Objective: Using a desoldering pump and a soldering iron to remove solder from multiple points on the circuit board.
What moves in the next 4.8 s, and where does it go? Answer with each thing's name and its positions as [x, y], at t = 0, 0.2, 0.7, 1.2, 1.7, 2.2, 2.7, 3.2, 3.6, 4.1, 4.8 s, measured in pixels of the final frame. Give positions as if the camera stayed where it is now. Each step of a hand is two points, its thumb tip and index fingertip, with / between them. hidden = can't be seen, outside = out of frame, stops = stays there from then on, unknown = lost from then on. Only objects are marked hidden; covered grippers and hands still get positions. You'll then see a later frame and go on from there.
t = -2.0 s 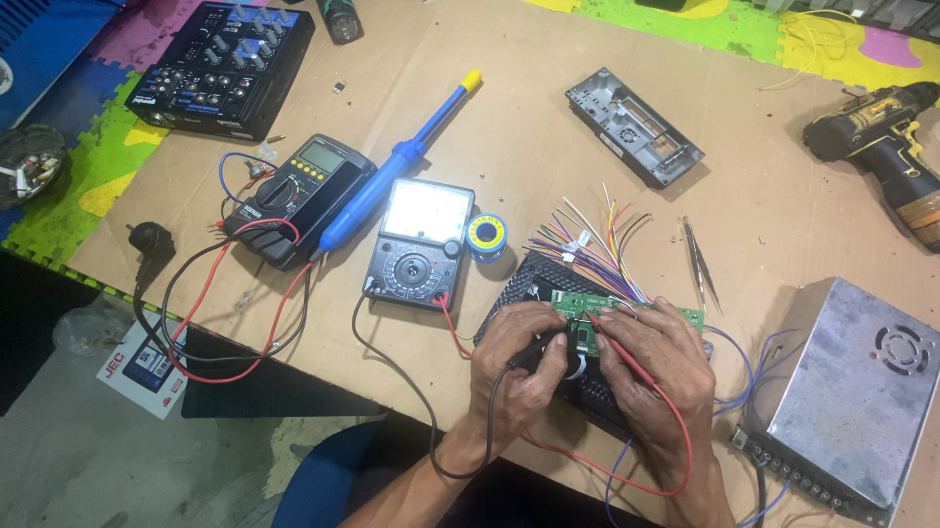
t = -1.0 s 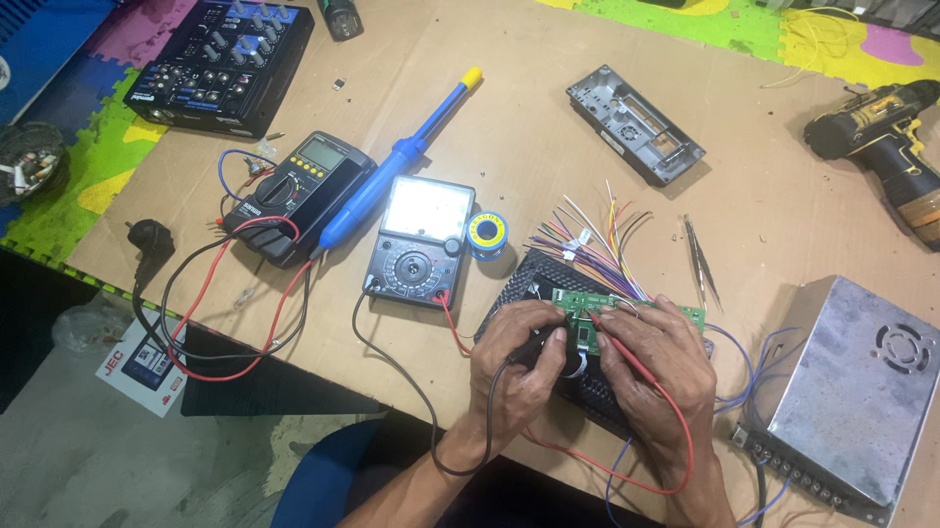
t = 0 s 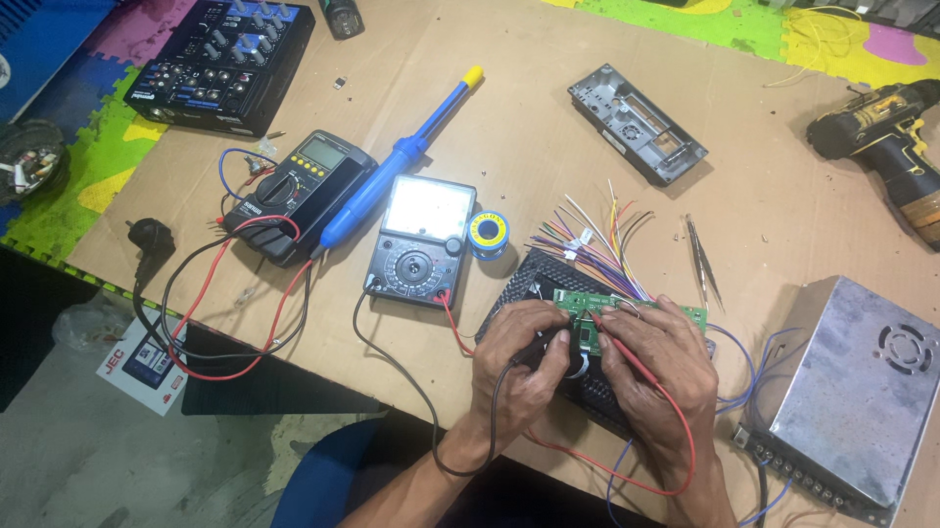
black multimeter probe: [533, 345] [533, 345] [534, 345] [534, 345] [533, 345] [534, 345] [536, 345] [526, 309] stops
green circuit board: [618, 312] [618, 313] [618, 312] [618, 311] [618, 311] [618, 312] [622, 316] [632, 320] stops
left hand: [562, 332]/[565, 321] [562, 334]/[565, 321] [562, 333]/[566, 321] [561, 332]/[564, 320] [562, 332]/[565, 320] [564, 331]/[567, 320] [570, 332]/[568, 310] [561, 300]/[564, 284] [560, 301]/[562, 286] [560, 306]/[562, 293] [557, 313]/[562, 293]
right hand: [603, 332]/[600, 322] [605, 331]/[602, 321] [604, 331]/[601, 320] [605, 332]/[603, 320] [604, 331]/[602, 322] [606, 331]/[603, 321] [609, 333]/[608, 324] [610, 324]/[615, 308] [604, 325]/[611, 313] [589, 326]/[598, 315] [603, 344]/[614, 331]

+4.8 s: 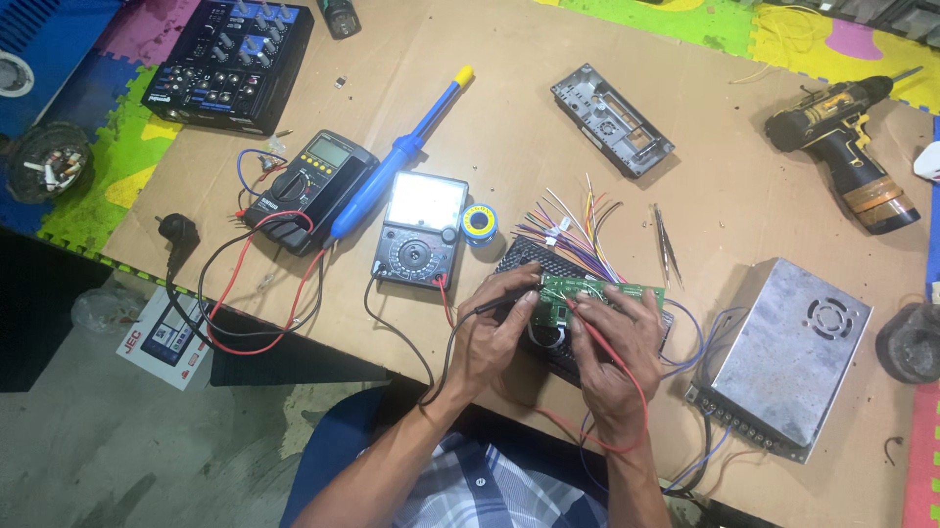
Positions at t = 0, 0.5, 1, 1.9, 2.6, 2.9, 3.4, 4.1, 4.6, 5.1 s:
red multimeter probe: [598, 334] [653, 367] [672, 371] [645, 366] [658, 366] [635, 354] [622, 357] [616, 352] stops
black multimeter probe: [505, 298] [516, 359] [542, 379] [512, 357] [551, 367] [552, 342] stops
left hand: [534, 296]/[539, 279] [545, 359]/[555, 342] [571, 379]/[574, 362] [540, 356]/[545, 340] [578, 355]/[578, 340] [580, 333]/[581, 318] stops
right hand: [572, 320]/[579, 310] [638, 356]/[649, 345] [663, 354]/[669, 332] [616, 355]/[653, 328] [649, 360]/[663, 339] [616, 338]/[627, 327] [598, 336]/[605, 325] stops

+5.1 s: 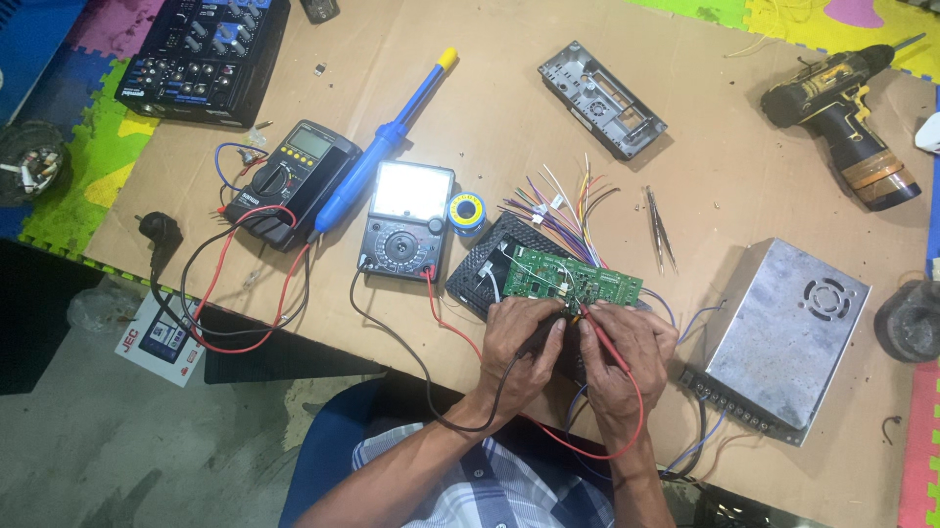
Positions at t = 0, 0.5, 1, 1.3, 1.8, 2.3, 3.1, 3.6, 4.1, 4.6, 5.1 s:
black multimeter probe: [538, 334] [537, 336] [537, 335] [537, 335] [537, 335] [536, 335] [547, 327] [548, 324] [549, 320] [547, 311] [545, 308]
left hand: [561, 322]/[561, 308] [561, 322]/[560, 308] [561, 321]/[561, 308] [561, 322]/[561, 308] [561, 322]/[561, 308] [561, 321]/[562, 307] [575, 313]/[575, 297] [573, 309]/[574, 294] [576, 307]/[580, 294] [574, 303]/[575, 287] [574, 298]/[574, 285]

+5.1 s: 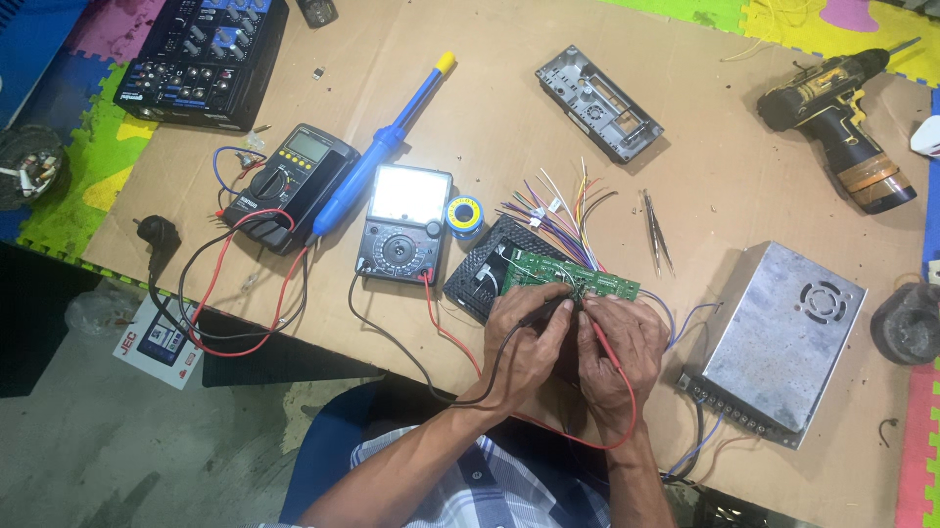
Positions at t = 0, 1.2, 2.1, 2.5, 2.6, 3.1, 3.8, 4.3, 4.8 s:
red multimeter probe: [601, 336] [600, 334] [611, 334] [610, 305] [606, 305] [600, 299] [606, 301] [599, 311] [616, 338]
black multimeter probe: [542, 311] [541, 313] [536, 326] stops
green circuit board: [570, 283] [570, 283] [569, 290] [561, 291] [560, 289] [551, 284] [549, 282] [550, 282] [558, 288]
left hand: [571, 301]/[571, 289] [569, 299]/[570, 289] [562, 314]/[564, 299] [564, 320]/[563, 304] [562, 318]/[561, 303] stops
right hand: [580, 312]/[582, 302] [579, 312]/[582, 305] [590, 312]/[597, 306] [583, 293]/[587, 284] [576, 291]/[584, 286] [576, 292]/[578, 289] [580, 293]/[580, 288] [576, 300]/[573, 294] [593, 316]/[602, 304]

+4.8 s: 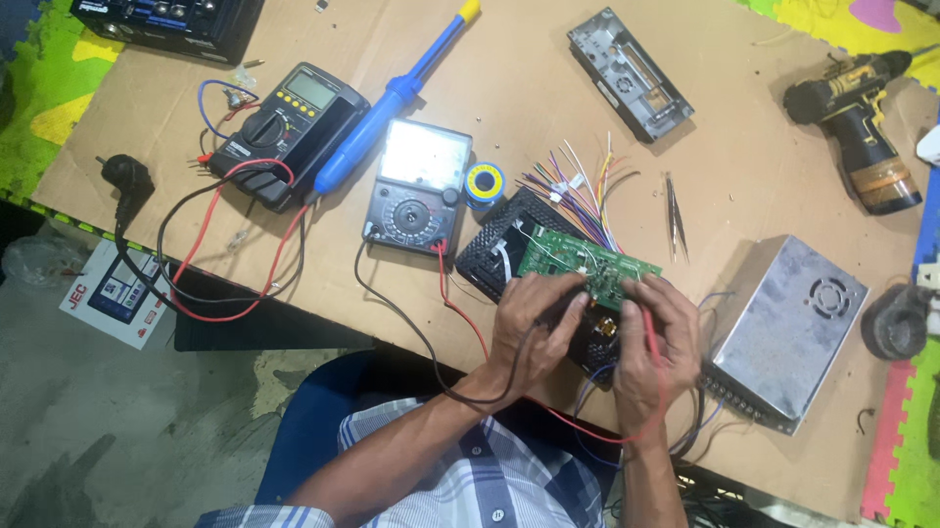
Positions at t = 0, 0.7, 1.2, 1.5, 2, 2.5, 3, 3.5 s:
green circuit board: [589, 268] [600, 276] [603, 279] [606, 278] [605, 275] [604, 270] stops
right hand: [624, 300]/[636, 288] [611, 304]/[622, 302] [613, 307]/[627, 303] [617, 306]/[633, 301] [621, 303]/[635, 299] stops

